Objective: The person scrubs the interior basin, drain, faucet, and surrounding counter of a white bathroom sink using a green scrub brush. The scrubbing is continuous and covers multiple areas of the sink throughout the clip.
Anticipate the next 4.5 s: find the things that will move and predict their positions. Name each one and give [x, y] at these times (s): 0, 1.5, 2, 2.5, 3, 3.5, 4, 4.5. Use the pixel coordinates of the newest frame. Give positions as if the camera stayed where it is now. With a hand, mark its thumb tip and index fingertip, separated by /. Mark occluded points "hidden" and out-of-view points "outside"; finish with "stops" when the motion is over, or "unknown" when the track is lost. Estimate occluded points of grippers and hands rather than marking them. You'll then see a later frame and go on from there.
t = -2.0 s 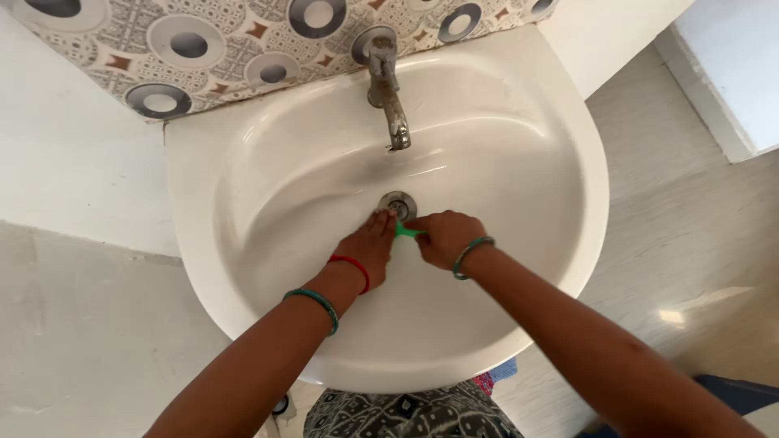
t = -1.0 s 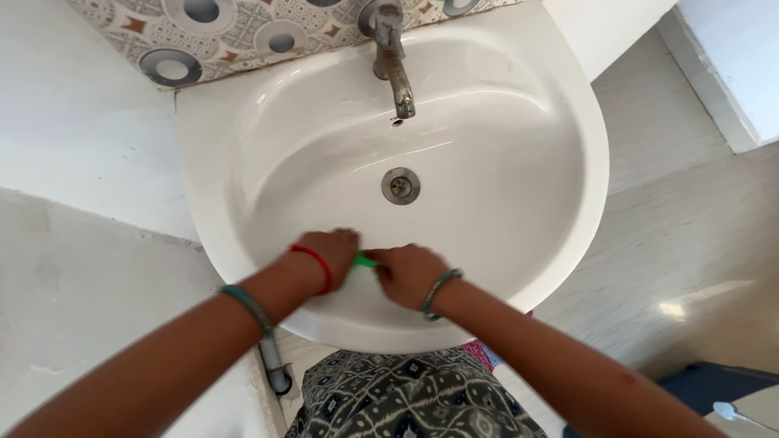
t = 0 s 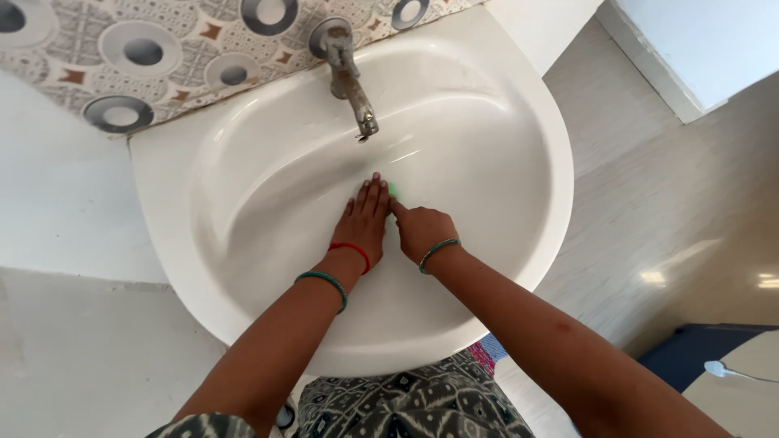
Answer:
green scrub brush: [393, 193] [500, 139] [486, 120] [511, 207] [488, 255] [352, 247] [390, 194] [388, 224]
left hand: [374, 230]/[384, 186] [487, 159]/[493, 132] [478, 162]/[478, 110] [490, 225]/[500, 202] [482, 273]/[473, 260] [341, 253]/[347, 232] [375, 211]/[379, 180] [367, 223]/[370, 209]
right hand: [405, 227]/[394, 200] [535, 144]/[517, 145] [524, 129]/[506, 128] [534, 202]/[516, 207] [501, 246]/[493, 253] [381, 260]/[355, 240] [403, 221]/[389, 198] [397, 231]/[383, 213]

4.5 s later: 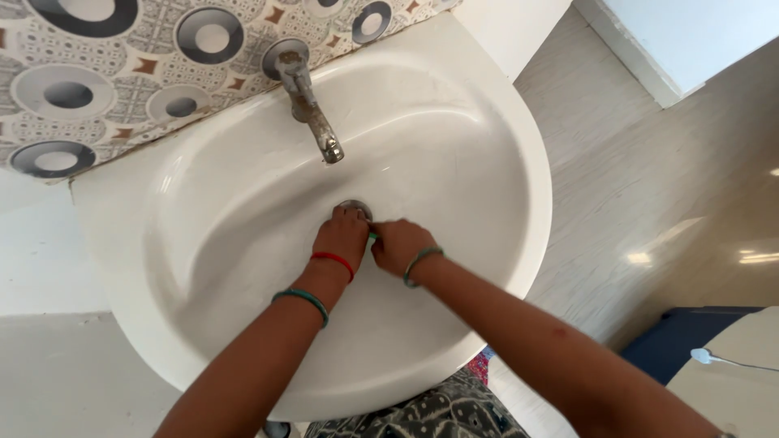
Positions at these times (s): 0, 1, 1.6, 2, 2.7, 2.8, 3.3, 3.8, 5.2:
green scrub brush: [374, 236] [370, 232] [385, 246] [403, 254] [404, 262] [403, 253] [400, 244] [399, 229] [472, 110]
left hand: [353, 236]/[355, 221] [351, 231]/[361, 207] [356, 246]/[355, 233] [375, 258]/[381, 254] [369, 262]/[376, 261] [374, 247]/[378, 248] [372, 242]/[381, 240] [370, 231]/[385, 203] [454, 126]/[476, 74]
right hand: [383, 243]/[368, 225] [383, 237]/[367, 228] [405, 252]/[376, 239] [426, 259]/[398, 250] [427, 258]/[397, 255] [427, 254]/[399, 247] [418, 252]/[397, 239] [413, 240]/[393, 205] [476, 114]/[473, 90]

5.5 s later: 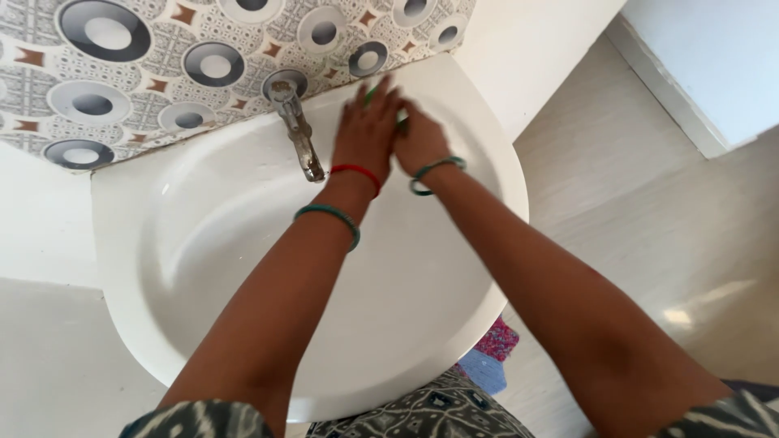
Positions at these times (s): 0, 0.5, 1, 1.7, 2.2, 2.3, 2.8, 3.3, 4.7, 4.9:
green scrub brush: [399, 123] [428, 125] [362, 123] [395, 119] [372, 117] [393, 112] [472, 105] [464, 94] [467, 103] [460, 93]
left hand: [387, 136]/[396, 90] [418, 144]/[417, 95] [369, 146]/[339, 103] [412, 164]/[379, 100] [378, 155]/[351, 97] [406, 152]/[376, 91] [451, 132]/[447, 83] [454, 123]/[442, 77] [459, 140]/[445, 87] [457, 124]/[440, 77]
right hand: [397, 129]/[399, 100] [429, 130]/[426, 101] [364, 133]/[354, 105] [403, 133]/[394, 112] [384, 151]/[370, 103] [407, 149]/[392, 99] [481, 106]/[465, 95] [474, 96]/[453, 83] [477, 100]/[455, 90] [471, 93]/[451, 79]

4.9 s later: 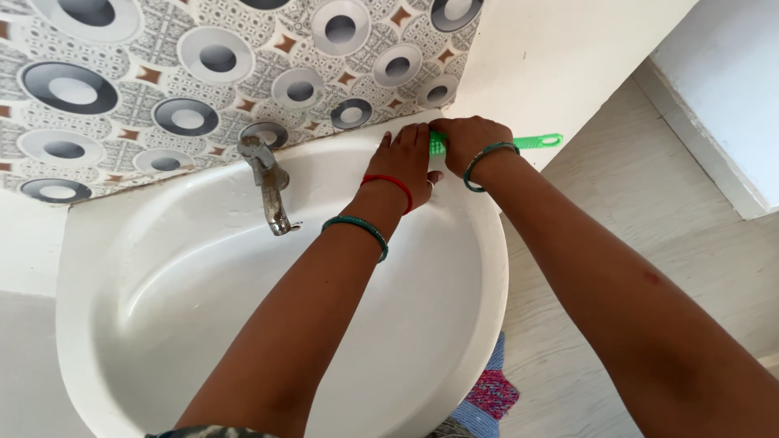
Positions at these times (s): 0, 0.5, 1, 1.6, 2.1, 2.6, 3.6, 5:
green scrub brush: [442, 145] [434, 158] [376, 187] [351, 199] [135, 241] [51, 273] [169, 229] [231, 220]
left hand: [438, 176]/[422, 127] [431, 185]/[414, 137] [354, 201]/[349, 179] [321, 212]/[328, 174] [116, 230]/[74, 178] [48, 288]/[32, 255] [170, 238]/[144, 202] [230, 230]/[215, 182]
right hand: [451, 147]/[433, 130] [443, 162]/[426, 144] [378, 183]/[365, 174] [356, 203]/[342, 185] [134, 266]/[106, 210] [57, 282]/[24, 271] [198, 261]/[171, 212] [239, 236]/[226, 187]

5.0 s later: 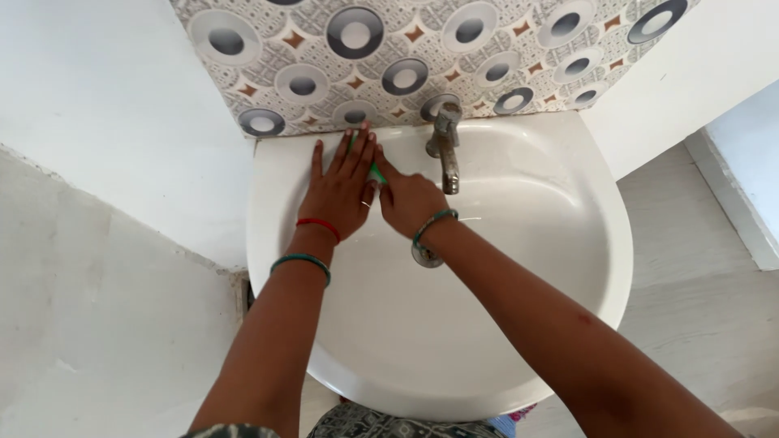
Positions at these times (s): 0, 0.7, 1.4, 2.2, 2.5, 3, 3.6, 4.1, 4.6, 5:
green scrub brush: [376, 174] [371, 173] [389, 152] [399, 160] [397, 173] [397, 175] [380, 180] [354, 175] [362, 182] [411, 181]
left hand: [370, 183]/[372, 138] [367, 198]/[366, 137] [388, 194]/[395, 139] [395, 199]/[401, 146] [395, 201]/[397, 143] [394, 199]/[396, 144] [364, 181]/[376, 154] [340, 181]/[346, 144] [340, 194]/[354, 148] [389, 186]/[409, 144]
right hand: [383, 189]/[380, 144] [377, 197]/[380, 145] [390, 193]/[410, 143] [406, 198]/[417, 149] [404, 202]/[410, 152] [406, 203]/[408, 155] [390, 192]/[379, 166] [371, 185]/[353, 167] [379, 190]/[361, 168] [423, 191]/[408, 166]

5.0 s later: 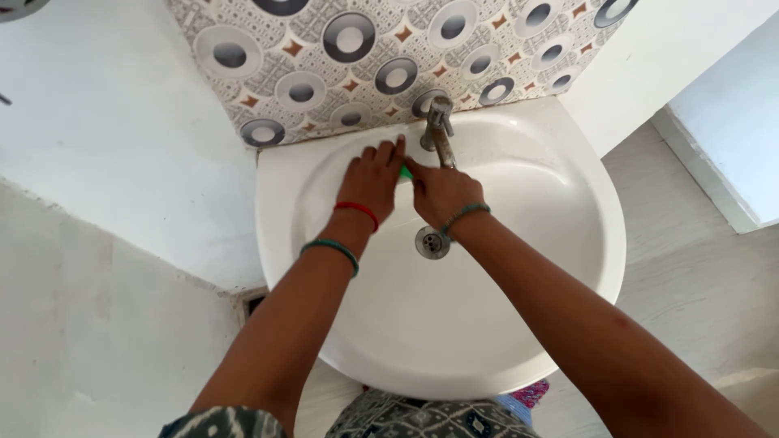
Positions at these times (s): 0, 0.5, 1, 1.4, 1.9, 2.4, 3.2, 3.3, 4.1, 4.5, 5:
green scrub brush: [405, 174] [413, 177] [415, 159] [418, 158] [418, 163] [414, 170] [391, 170] [383, 175] [358, 182] [372, 180] [405, 174]
left hand: [384, 182]/[398, 138] [388, 176]/[408, 134] [398, 175]/[408, 135] [409, 173]/[407, 130] [406, 182]/[407, 141] [404, 184]/[406, 143] [384, 189]/[379, 147] [375, 188]/[370, 147] [353, 198]/[343, 161] [369, 193]/[357, 153] [400, 186]/[392, 144]
right hand: [419, 181]/[400, 159] [418, 199]/[417, 156] [417, 199]/[413, 173] [419, 197]/[420, 175] [417, 201]/[418, 179] [414, 204]/[415, 178] [395, 205]/[394, 183] [386, 208]/[386, 183] [363, 220]/[364, 201] [376, 212]/[376, 188] [410, 201]/[409, 175]

